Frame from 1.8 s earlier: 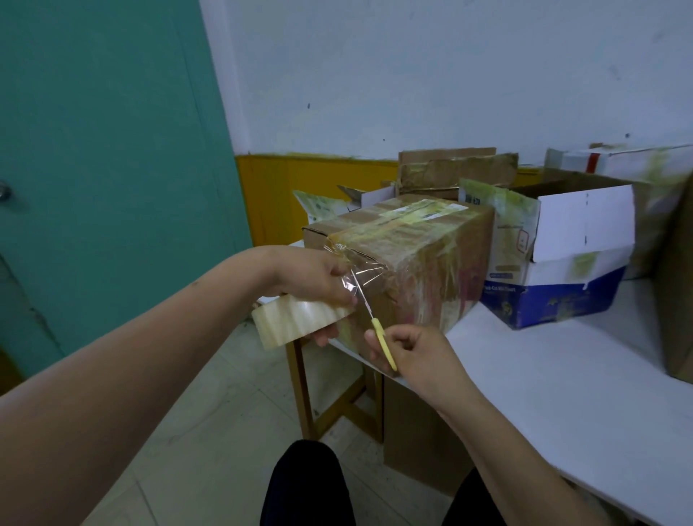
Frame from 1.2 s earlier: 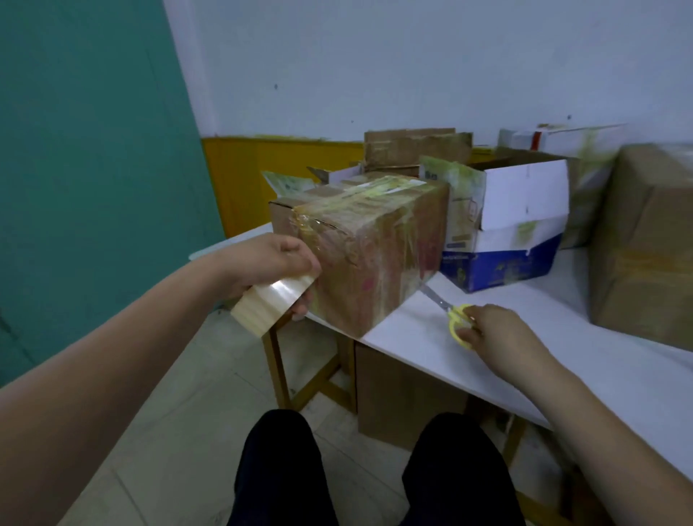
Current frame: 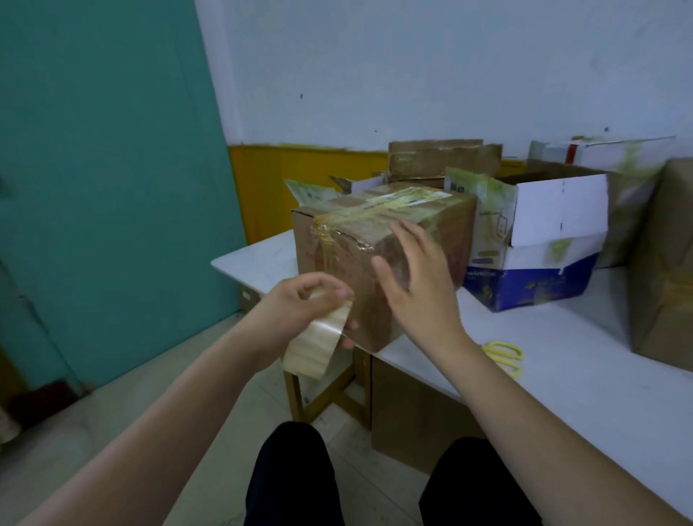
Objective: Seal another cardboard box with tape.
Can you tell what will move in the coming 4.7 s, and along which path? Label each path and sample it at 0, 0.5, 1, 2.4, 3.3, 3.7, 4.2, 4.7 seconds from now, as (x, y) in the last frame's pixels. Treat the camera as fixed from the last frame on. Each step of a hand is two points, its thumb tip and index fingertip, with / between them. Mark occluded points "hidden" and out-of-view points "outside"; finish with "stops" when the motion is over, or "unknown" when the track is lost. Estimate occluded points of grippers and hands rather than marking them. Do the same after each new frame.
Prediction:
roll of clear packing tape: (317, 336) (488, 401) (554, 426) (517, 487) (513, 472) (528, 471) stops
left hand: (349, 293)/(350, 298) (479, 357)/(500, 338) (545, 388)/(581, 352) (514, 406)/(480, 362) (508, 421)/(509, 403) (480, 363)/(485, 337) (324, 212)/(323, 196) (316, 210)/(309, 215)
right hand: (371, 257)/(386, 224) (476, 326)/(476, 313) (543, 351)/(547, 331) (514, 404)/(545, 390) (519, 440)/(523, 408) (495, 374)/(495, 349) (345, 236)/(350, 224) (361, 232)/(351, 226)

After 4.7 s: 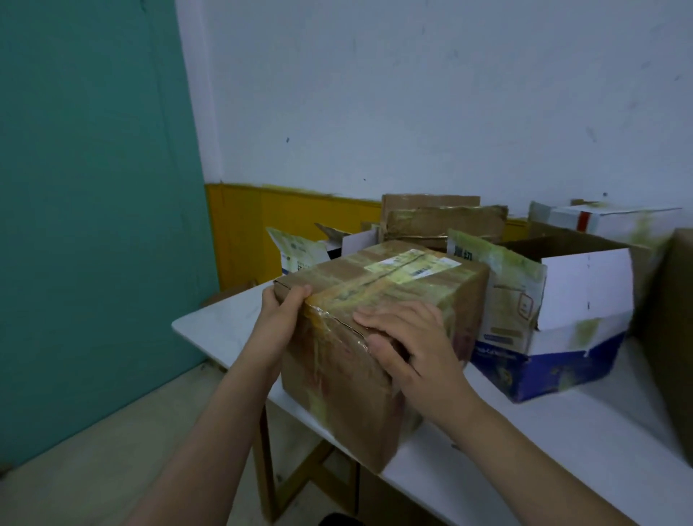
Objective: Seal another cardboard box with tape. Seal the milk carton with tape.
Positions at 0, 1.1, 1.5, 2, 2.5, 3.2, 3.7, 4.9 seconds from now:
brown taped cardboard box with red print: (379, 347) (382, 354) (373, 347) (347, 357) (354, 356) hidden outside outside
blue and white milk carton box: (547, 314) (547, 314) (547, 314) (547, 314) (547, 314) (547, 314) (547, 314) (544, 337)
left hand: (308, 281)/(297, 282) (375, 317)/(344, 254) (354, 299)/(332, 258) (289, 307)/(279, 288) (318, 334)/(291, 305) unknown
right hand: (372, 325)/(356, 311) (456, 335)/(431, 330) (446, 330)/(424, 328) (386, 364)/(401, 305) (417, 340)/(425, 294) unknown

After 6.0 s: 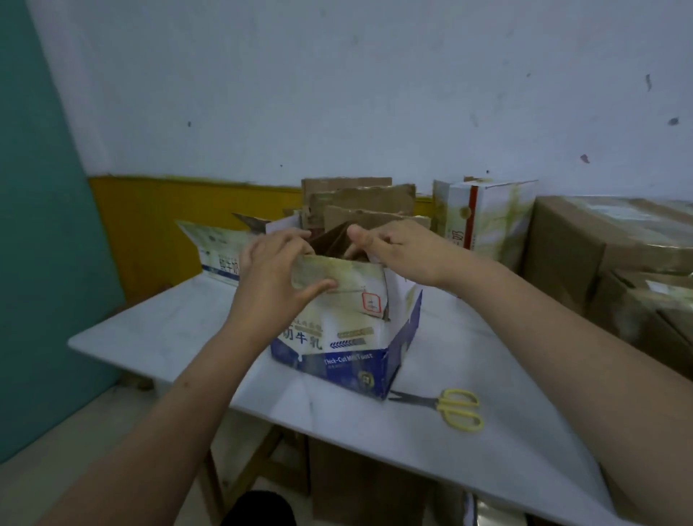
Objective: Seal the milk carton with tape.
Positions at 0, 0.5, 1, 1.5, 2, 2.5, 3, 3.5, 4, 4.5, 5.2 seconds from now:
roll of clear packing tape: (496, 513) (496, 513) (496, 513) (496, 513) outside outside (512, 442) (453, 380) (409, 357) (412, 351) (413, 358)
blue and white milk carton box: (346, 314) (355, 305) (358, 306) (368, 315) (368, 315) (368, 315) (368, 315) (354, 294) (343, 284) stops
left hand: (337, 280)/(311, 260) (363, 340)/(340, 336) (381, 334)/(356, 314) (451, 493)/(432, 479) (527, 524)/(520, 522) (547, 507)/(542, 522) (378, 259)/(395, 245) (395, 328)/(377, 318) (368, 325)/(375, 279) (384, 290)/(391, 277) (397, 305)/(395, 315)
right hand: (346, 229)/(349, 269) (441, 285)/(443, 285) (432, 319)/(408, 300) (568, 468)/(552, 477) (538, 512)/outside (521, 472)/(510, 490) (538, 347)/(513, 346) (443, 289)/(431, 297) (394, 282)/(388, 294) (390, 284)/(392, 293) (401, 290)/(391, 264)

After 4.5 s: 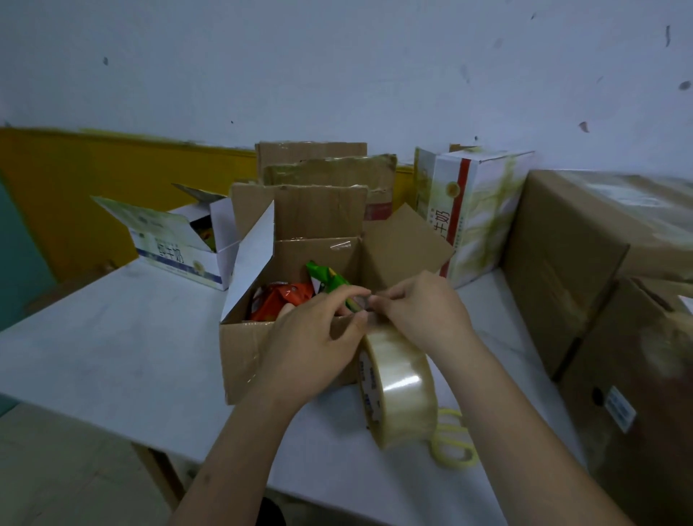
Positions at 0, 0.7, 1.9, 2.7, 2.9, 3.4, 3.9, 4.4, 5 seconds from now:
roll of clear packing tape: (396, 382) (397, 386) (398, 394) (398, 394) (398, 394) (420, 404) (424, 415) (434, 425) (433, 423)
yellow-handled scissors: (442, 434) (442, 434) (442, 434) (497, 382) (432, 266) (310, 282) (309, 281) (396, 261) (445, 333)
blue and white milk carton box: (303, 298) (308, 296) (318, 293) (319, 295) (320, 297) (301, 308) (304, 310) (313, 310) (313, 310)
left hand: (362, 306)/(370, 288) (377, 318)/(375, 335) (395, 318)/(376, 322) (383, 312)/(353, 289) (356, 328)/(333, 324) (408, 347)/(373, 333) (410, 353)/(401, 343) (425, 357)/(410, 349) (418, 360)/(406, 353)
right hand: (369, 293)/(371, 302) (382, 297)/(368, 262) (442, 399)/(439, 408) (499, 397)/(515, 390) (421, 286)/(422, 279) (322, 293)/(314, 284) (318, 295)/(310, 281) (402, 282)/(396, 272) (454, 351)/(460, 354)

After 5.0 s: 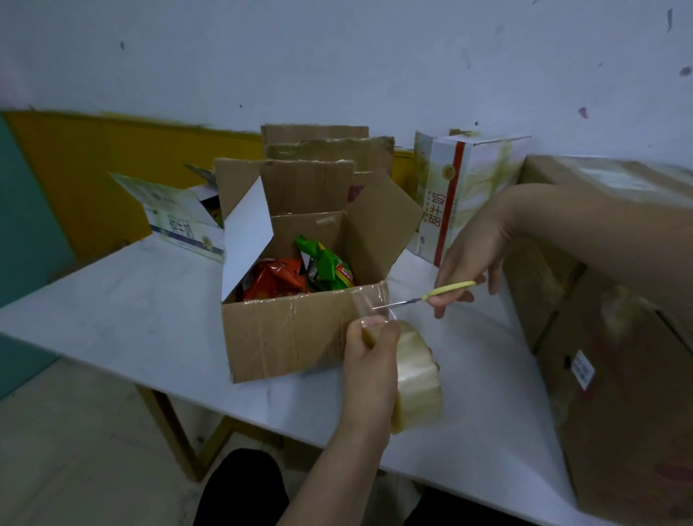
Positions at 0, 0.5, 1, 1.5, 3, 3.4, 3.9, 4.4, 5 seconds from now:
roll of clear packing tape: (409, 375) (406, 376) (395, 402) (366, 444) (313, 489) (315, 464) stops
yellow-handled scissors: (424, 297) (402, 302) (445, 297) (434, 386) (432, 370) stops
blue and white milk carton box: (305, 277) (305, 277) (305, 277) (305, 277) (305, 277) (310, 272) (308, 277) (303, 268) (288, 254)
left hand: (398, 319)/(389, 315) (398, 319)/(388, 316) (398, 347)/(398, 340) (378, 385)/(385, 376) (313, 414)/(269, 382) (348, 261)/(353, 260) (381, 271)/(376, 281) (306, 249)/(303, 231) (249, 219)/(215, 193)
right hand: (427, 308)/(439, 318) (409, 309)/(414, 324) (456, 297)/(482, 301) (415, 338)/(429, 363) (364, 371)/(375, 375) (410, 284)/(383, 309) (375, 297)/(363, 304) (377, 271)/(367, 269) (352, 252)/(348, 266)

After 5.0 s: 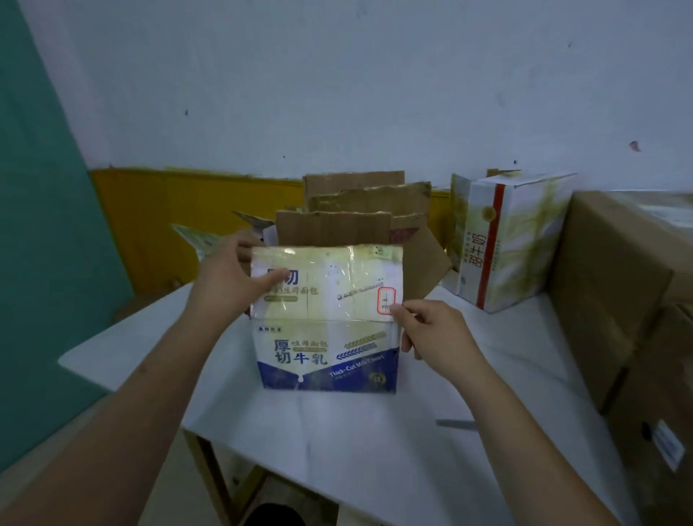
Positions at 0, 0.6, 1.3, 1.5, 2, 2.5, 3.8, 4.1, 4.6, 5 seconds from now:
roll of clear packing tape: (355, 518) (355, 518) outside outside outside (354, 510) (389, 395) (388, 393) (375, 392) (378, 393)
yellow-handled scissors: (466, 425) (466, 425) (466, 425) (466, 425) (466, 425) (466, 425) (466, 425) (466, 425) (466, 425) (508, 433)
left hand: (292, 271)/(261, 246) (287, 295)/(293, 283) (375, 491)/(324, 468) (387, 517)/(377, 501) outside (383, 439)/(396, 427) (387, 349)/(346, 321) (387, 348)/(375, 329) (383, 346)/(385, 339) (381, 348)/(385, 341)
right hand: (392, 303)/(388, 315) (393, 304)/(396, 295) (402, 427)/(388, 430) (399, 430)/(385, 434) (434, 438)/(404, 475) (382, 369)/(369, 386) (393, 274)/(394, 265) (372, 317)/(369, 307) (485, 395)/(470, 387) (516, 435)/(526, 435)

